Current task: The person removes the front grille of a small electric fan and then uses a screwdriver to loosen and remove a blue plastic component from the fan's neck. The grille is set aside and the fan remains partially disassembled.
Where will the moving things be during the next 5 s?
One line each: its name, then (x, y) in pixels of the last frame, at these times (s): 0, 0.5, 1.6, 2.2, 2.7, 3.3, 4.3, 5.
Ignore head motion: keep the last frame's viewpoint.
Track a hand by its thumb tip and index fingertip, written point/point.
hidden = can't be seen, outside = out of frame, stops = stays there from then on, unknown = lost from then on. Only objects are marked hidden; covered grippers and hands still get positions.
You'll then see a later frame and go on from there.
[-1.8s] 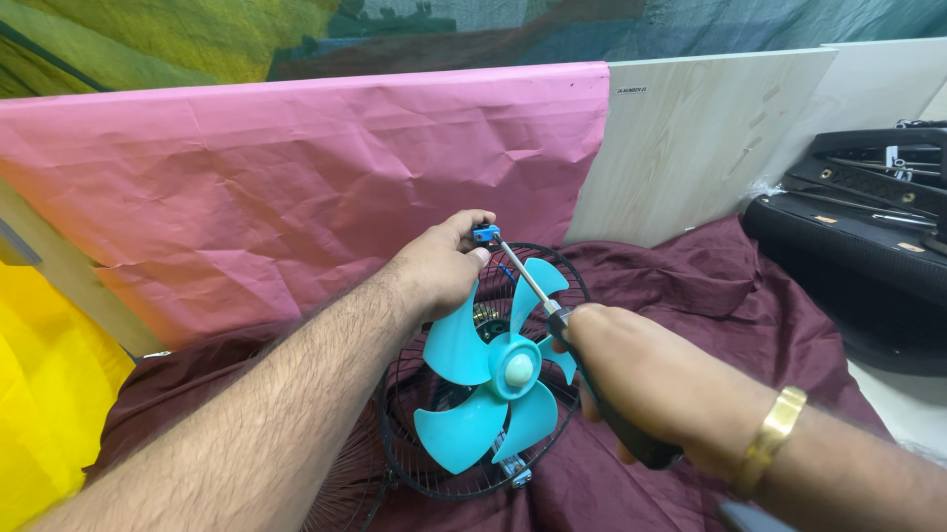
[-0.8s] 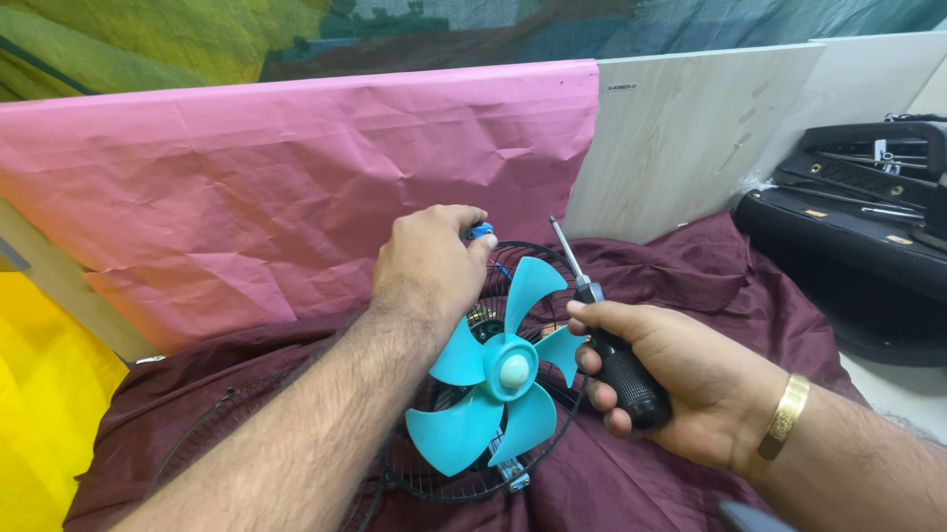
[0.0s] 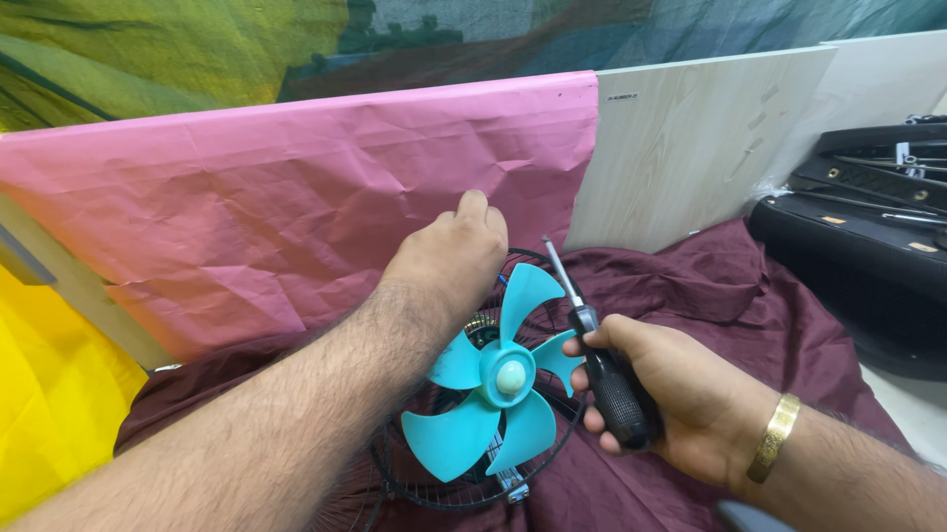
black-handled screwdriver: (596, 352) (596, 344) (583, 364) (551, 374) (551, 364) (549, 359) stops
small electric fan with turquoise blades: (482, 372) (470, 369) (455, 372) (452, 370) (457, 380) (459, 382) (460, 384) (469, 382)
left hand: (472, 258)/(476, 240) (458, 244)/(440, 244) (419, 276)/(421, 253) (445, 235)/(448, 234) (446, 248)/(455, 235) (444, 241)/(459, 237) (450, 241)/(464, 236) (450, 245)/(466, 241)
right hand: (593, 333)/(575, 357) (580, 318)/(579, 359) (570, 336)/(563, 376) (535, 331)/(524, 371) (528, 317)/(536, 366) (520, 309)/(531, 362) (523, 306)/(507, 353) (499, 320)/(504, 354)

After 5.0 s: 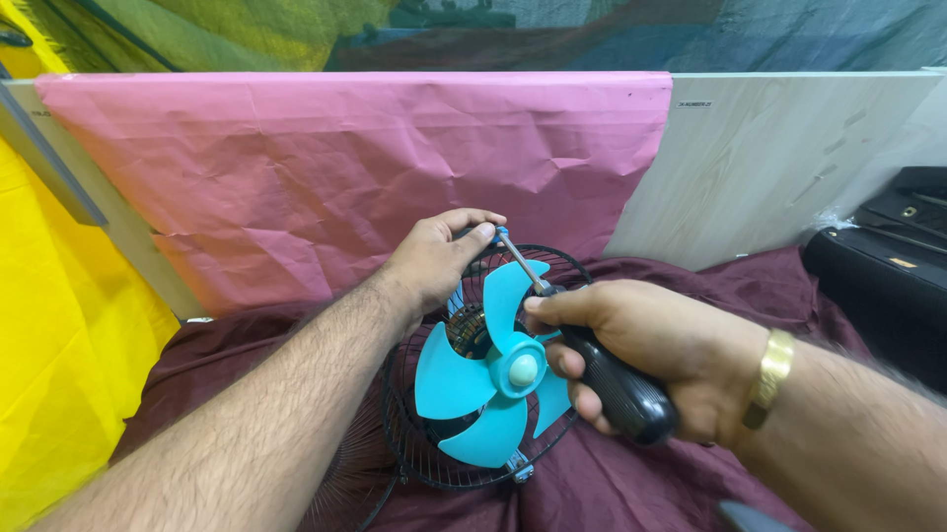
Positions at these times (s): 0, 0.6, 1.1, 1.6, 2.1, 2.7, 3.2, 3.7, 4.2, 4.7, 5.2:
black-handled screwdriver: (577, 340) (564, 352) (565, 345) (574, 334) (564, 337) (559, 332) (548, 339) stops
left hand: (490, 226)/(505, 225) (477, 235)/(503, 219) (481, 234)/(504, 219) (483, 234)/(507, 218) (484, 234)/(506, 219) (479, 241)/(501, 224) (475, 243)/(502, 218) (471, 250)/(499, 220) stops
right hand: (534, 301)/(535, 335) (548, 322)/(535, 355) (551, 311)/(527, 333) (558, 302)/(538, 332) (530, 304)/(518, 343) (513, 304)/(529, 344) (548, 301)/(516, 328) (525, 298)/(527, 337) (558, 308)/(529, 333) (540, 315)/(524, 349) (537, 311)/(525, 352)

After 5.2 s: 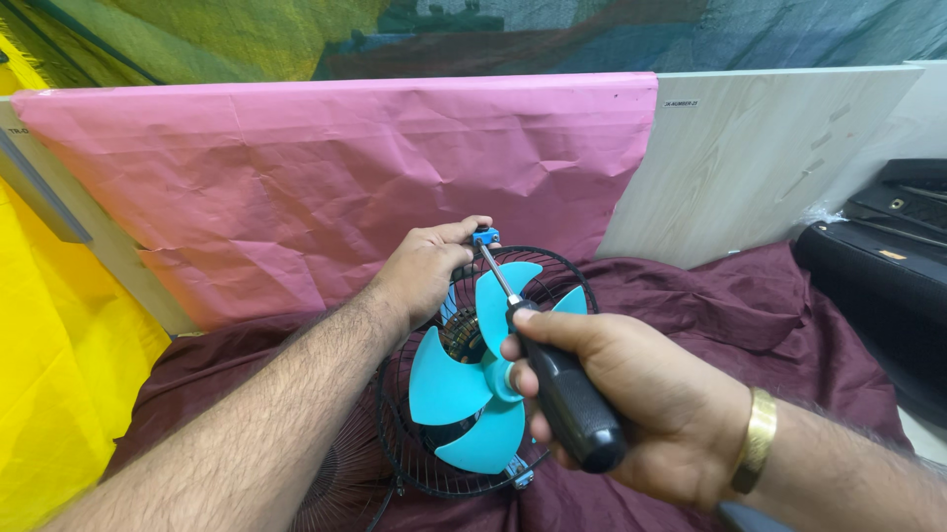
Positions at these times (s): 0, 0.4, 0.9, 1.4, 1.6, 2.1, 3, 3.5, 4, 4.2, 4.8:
black-handled screwdriver: (540, 347) (559, 341) (534, 352) (520, 369) (545, 353) (544, 349) (535, 352) (548, 356) (549, 354) (543, 356) (537, 356)
right hand: (524, 320)/(512, 362) (555, 314)/(505, 344) (534, 332)/(502, 350) (519, 335)/(510, 362) (527, 318)/(520, 347) (511, 310)/(506, 344) (540, 319)/(513, 349) (537, 316)/(518, 350) (501, 317)/(536, 363) (513, 311)/(515, 359) (520, 320)/(511, 348)

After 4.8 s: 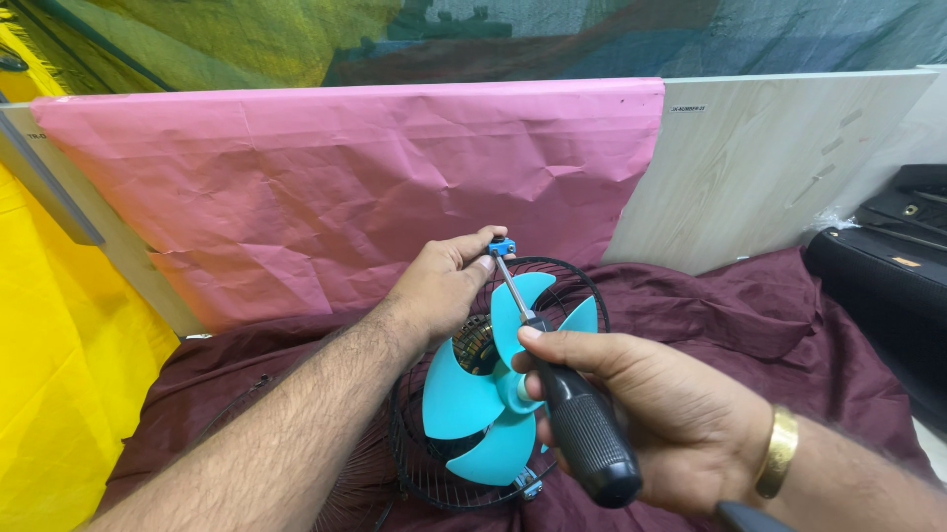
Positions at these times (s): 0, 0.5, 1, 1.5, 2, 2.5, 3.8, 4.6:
black-handled screwdriver: (553, 369) (582, 355) (548, 368) (571, 353) (560, 352) (543, 364) (558, 364) (551, 357)
right hand: (536, 332)/(526, 360) (566, 320)/(542, 347) (539, 332)/(525, 364) (579, 332)/(552, 355) (562, 324)/(529, 358) (546, 337)/(531, 363) (569, 340)/(541, 370) (557, 332)/(519, 356)

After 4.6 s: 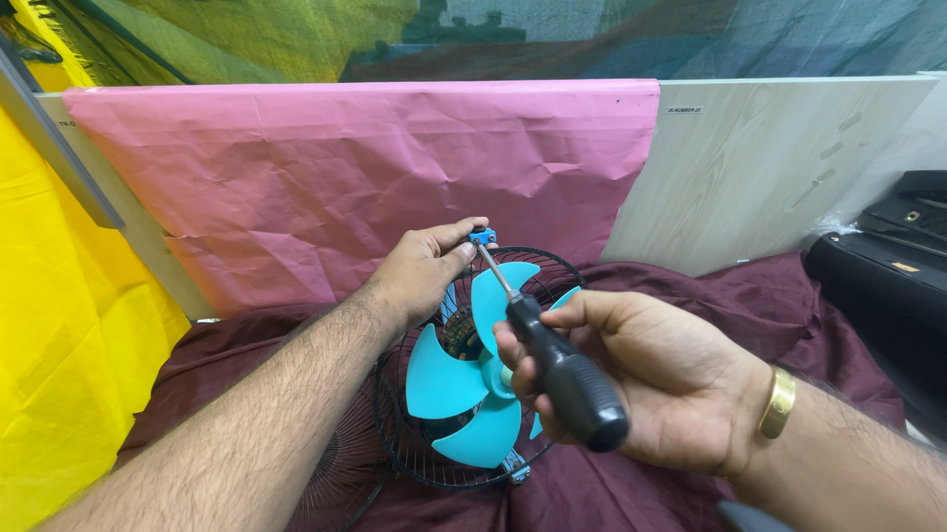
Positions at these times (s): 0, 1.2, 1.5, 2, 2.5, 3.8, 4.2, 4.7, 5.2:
black-handled screwdriver: (540, 338) (527, 347) (534, 349) (545, 347) (551, 341) (525, 353) (521, 358) (530, 362) (532, 351)
right hand: (547, 314)/(510, 337) (536, 331)/(519, 348) (522, 325)/(514, 362) (551, 333)/(525, 348) (547, 332)/(535, 352) (549, 342)/(506, 354) (536, 343)/(503, 365) (533, 333)/(512, 370) (539, 333)/(507, 354)

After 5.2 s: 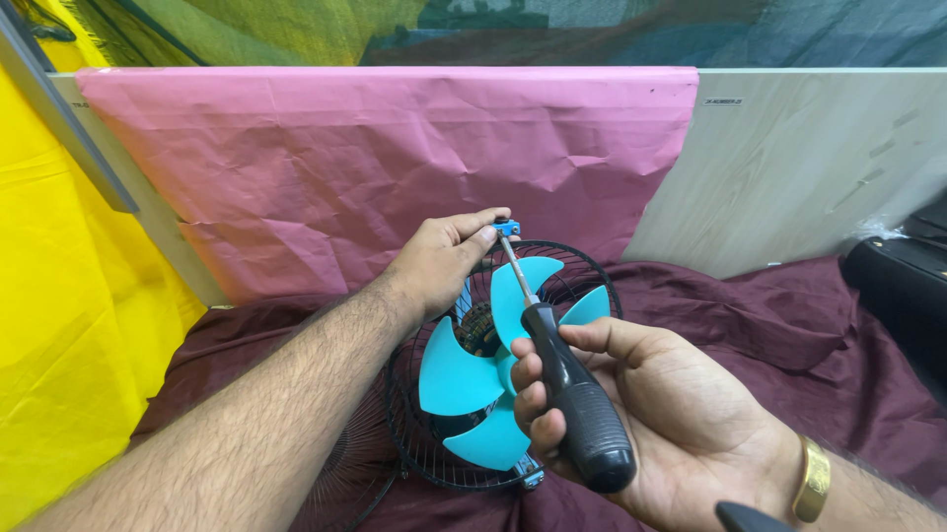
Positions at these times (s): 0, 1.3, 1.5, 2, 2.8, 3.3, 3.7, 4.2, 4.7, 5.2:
black-handled screwdriver: (555, 352) (586, 334) (592, 335) (582, 338) (576, 345) (585, 344) (594, 334) (576, 339) (580, 342) (551, 352)
right hand: (562, 333)/(528, 354) (596, 312)/(570, 334) (603, 322)/(570, 336) (581, 316)/(564, 336) (588, 322)/(556, 345) (575, 315)/(568, 353) (598, 319)/(574, 340) (578, 309)/(550, 336) (578, 323)/(540, 351) (563, 333)/(518, 351)

